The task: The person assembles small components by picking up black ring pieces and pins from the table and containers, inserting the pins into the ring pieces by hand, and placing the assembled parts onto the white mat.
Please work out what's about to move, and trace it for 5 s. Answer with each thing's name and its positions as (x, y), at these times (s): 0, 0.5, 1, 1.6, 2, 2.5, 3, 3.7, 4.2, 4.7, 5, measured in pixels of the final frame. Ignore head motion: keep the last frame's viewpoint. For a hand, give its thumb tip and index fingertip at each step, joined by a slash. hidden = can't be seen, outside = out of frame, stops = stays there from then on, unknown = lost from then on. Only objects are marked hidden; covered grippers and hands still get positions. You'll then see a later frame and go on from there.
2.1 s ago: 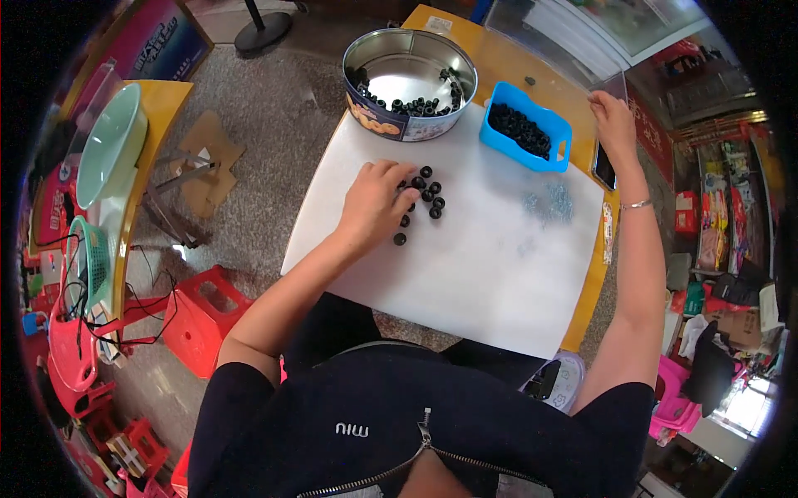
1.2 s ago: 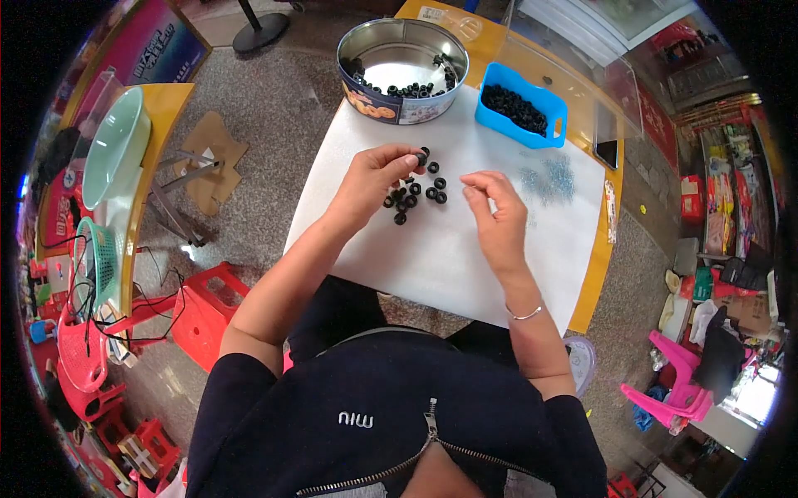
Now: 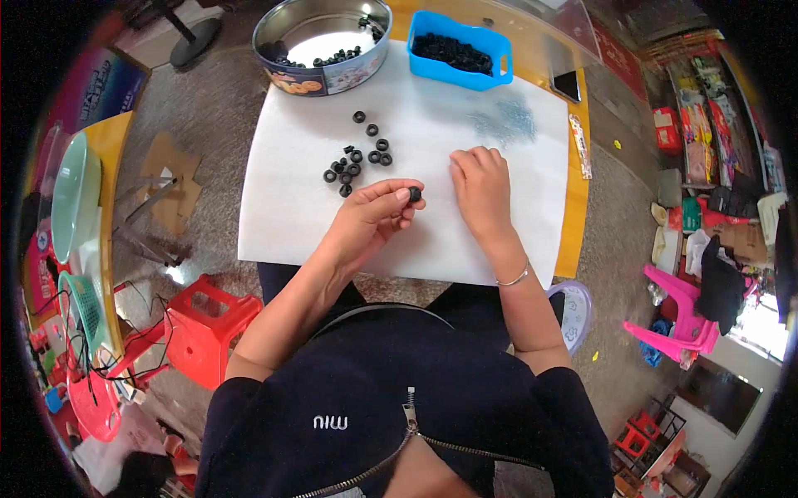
black ring piece: (414, 194) (413, 195) (410, 198) (408, 194) (408, 196) (405, 192) (399, 187) (408, 202) (414, 220) (421, 228) (420, 229)
small metal pin: hidden (421, 187) (434, 191) (417, 194) (413, 199) (409, 204) (411, 207) (413, 210) (419, 230) (425, 236) (427, 241)
left hand: (405, 189)/(418, 185) (404, 193)/(420, 186) (401, 200)/(414, 187) (397, 196)/(409, 182) (399, 195)/(410, 187) (397, 190)/(406, 184) (389, 183)/(399, 177) (400, 201)/(408, 191) (408, 218)/(416, 210) (413, 224)/(424, 216) (417, 229)/(423, 218)
right hand: (457, 168)/(458, 158) (423, 188)/(422, 182) (441, 191)/(441, 184) (427, 197)/(422, 187) (416, 203)/(418, 193) (417, 200)/(416, 188) (433, 173)/(431, 163) (426, 207)/(424, 203) (429, 228)/(430, 216) (436, 233)/(436, 225) (438, 236)/(436, 231)

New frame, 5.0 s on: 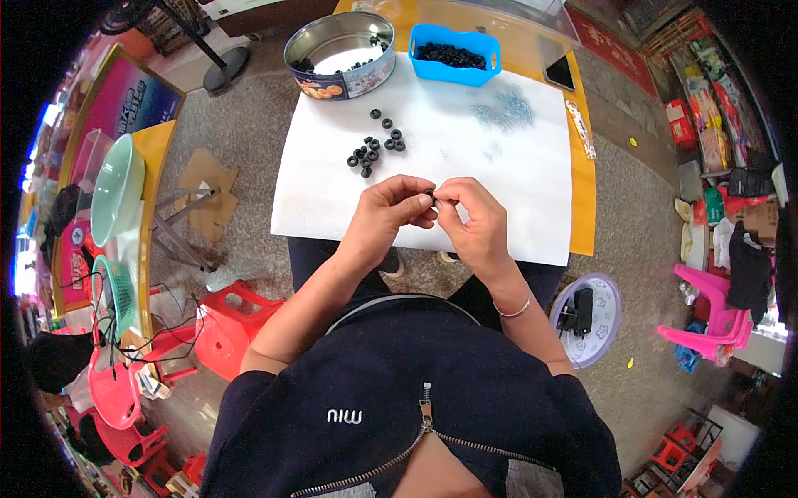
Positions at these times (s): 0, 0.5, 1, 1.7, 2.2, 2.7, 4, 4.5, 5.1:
black ring piece: (429, 195) (431, 200) (428, 197) (437, 201) (439, 200) (443, 196) (444, 205) (445, 210) (451, 211)
left hand: (426, 196)/(433, 189) (426, 201)/(433, 193) (421, 199)/(428, 188) (429, 198)/(438, 195) (435, 203)/(442, 197) (441, 201)/(446, 190) (440, 210)/(442, 197) (432, 207)/(446, 205) (443, 213)/(453, 209)
right hand: (445, 200)/(442, 194) (445, 208)/(449, 199) (440, 203)/(441, 194) (443, 206)/(446, 203) (446, 202)/(450, 211) (456, 199)/(457, 201) (454, 205)/(456, 210) (453, 216)/(452, 200) (462, 214)/(461, 207)

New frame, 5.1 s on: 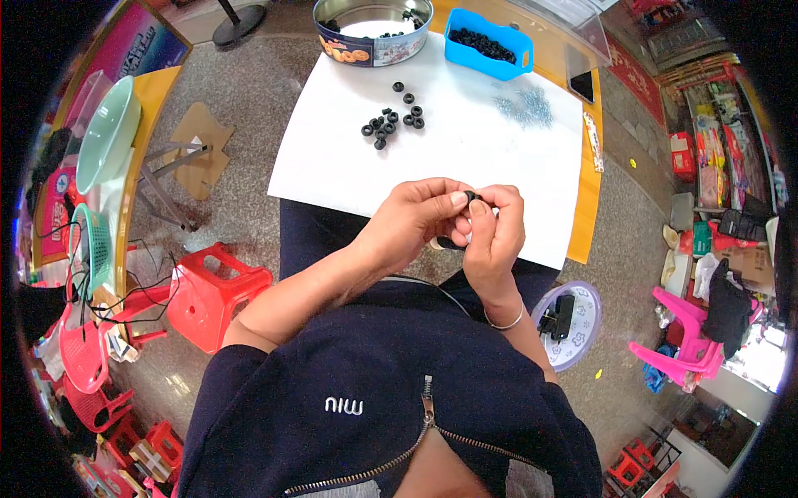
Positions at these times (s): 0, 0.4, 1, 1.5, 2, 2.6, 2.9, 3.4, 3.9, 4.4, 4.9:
black ring piece: (470, 197) (465, 198) (465, 195) (462, 192) (457, 193) (460, 195) (463, 200) (464, 204) (466, 206) (470, 204) (468, 213)
left hand: (463, 197)/(472, 195) (462, 202)/(467, 200) (456, 194)/(465, 190) (456, 196)/(464, 187) (453, 195)/(457, 180) (452, 194)/(461, 194) (455, 198)/(467, 202) (453, 197)/(462, 199) (460, 203)/(469, 211) (461, 213)/(468, 201) (455, 208)/(471, 204)
right hand: (481, 202)/(482, 194) (474, 202)/(481, 202) (465, 198)/(471, 190) (476, 198)/(475, 191) (469, 189)/(471, 194) (467, 205)/(469, 195) (468, 208)/(471, 203) (465, 211)/(475, 198) (470, 212)/(475, 212) (479, 211)/(481, 206) (476, 224)/(485, 217)

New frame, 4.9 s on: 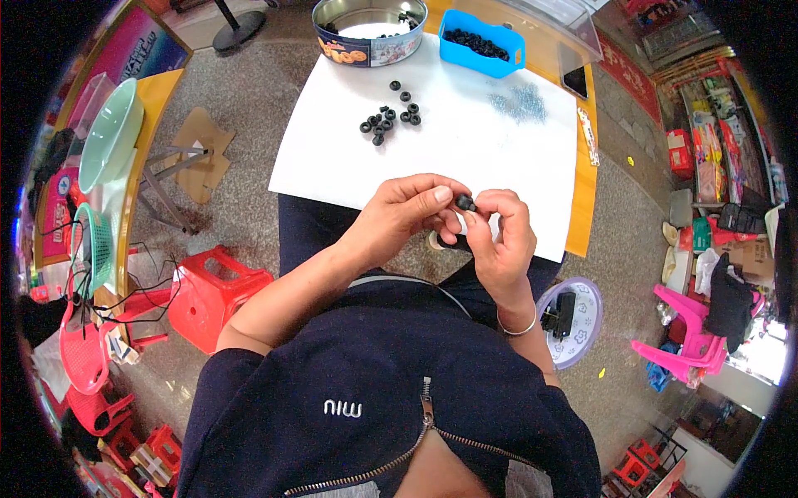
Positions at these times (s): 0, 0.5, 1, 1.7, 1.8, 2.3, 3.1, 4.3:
black ring piece: (464, 202) (458, 200) (457, 193) (460, 193) (459, 193) (459, 199) (556, 164) (494, 196)
left hand: (451, 196)/(466, 193) (450, 208)/(459, 189) (448, 202)/(456, 187) (453, 202)/(460, 185) (453, 202)/(460, 185) (445, 193)/(457, 202) (421, 189)/(430, 199) (486, 195)/(491, 187)
right hand: (472, 212)/(481, 205) (470, 209)/(477, 197) (470, 204)/(473, 197) (473, 200)/(475, 197) (472, 200)/(474, 196) (473, 197)/(468, 197) (558, 173)/(561, 171) (506, 209)/(512, 199)

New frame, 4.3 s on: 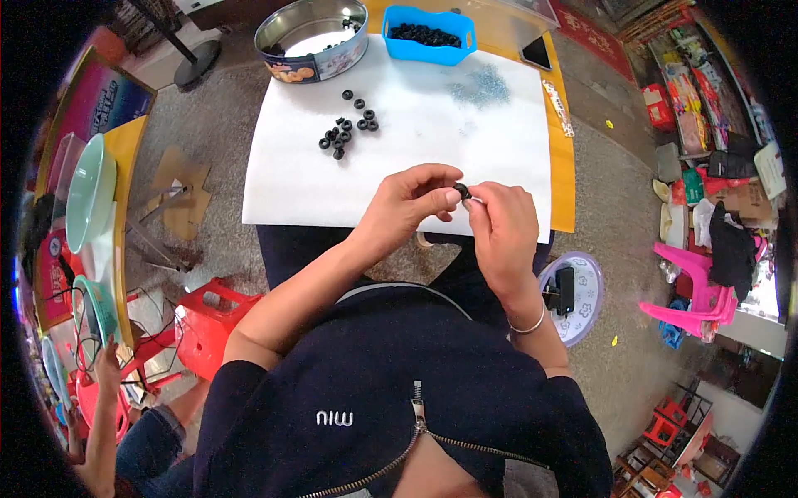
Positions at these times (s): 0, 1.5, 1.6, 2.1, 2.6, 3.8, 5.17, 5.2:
black ring piece: (461, 192) (436, 212) (437, 209) (437, 213) (434, 225) hidden (416, 217) (416, 218)
left hand: (452, 192)/(458, 182) (430, 209)/(440, 208) (433, 212)/(441, 209) (430, 209)/(441, 210) (428, 218)/(433, 223) (424, 219)/(429, 236) (414, 223)/(424, 211) (415, 224)/(425, 213)
right hand: (476, 202)/(480, 191) (447, 224)/(448, 213) (448, 222)/(450, 212) (448, 221)/(451, 214) (430, 235)/(450, 235) (421, 236)/(442, 239) (435, 228)/(431, 219) (435, 229)/(431, 220)

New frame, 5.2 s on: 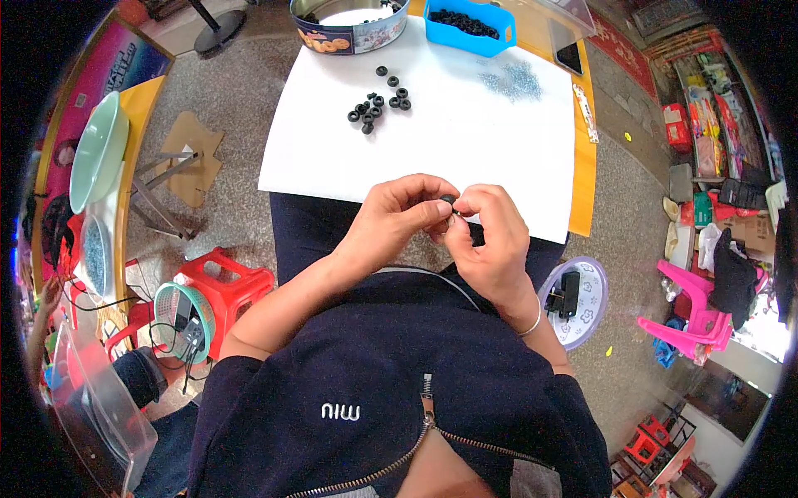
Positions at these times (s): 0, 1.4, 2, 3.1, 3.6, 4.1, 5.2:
black ring piece: (448, 200) (456, 190) (457, 194) (508, 171) (476, 171) (472, 156) outside
left hand: (446, 205)/(455, 196) (444, 193)/(455, 188) (450, 199)/(457, 192) (473, 178)/(481, 180) (463, 177)/(476, 183) (464, 176)/(477, 181) (399, 152)/(409, 160)
right hand: (465, 213)/(465, 203) (470, 201)/(470, 192) (475, 202)/(473, 196) (497, 192)/(500, 175) (493, 192)/(492, 181) (497, 182)/(487, 175) outside

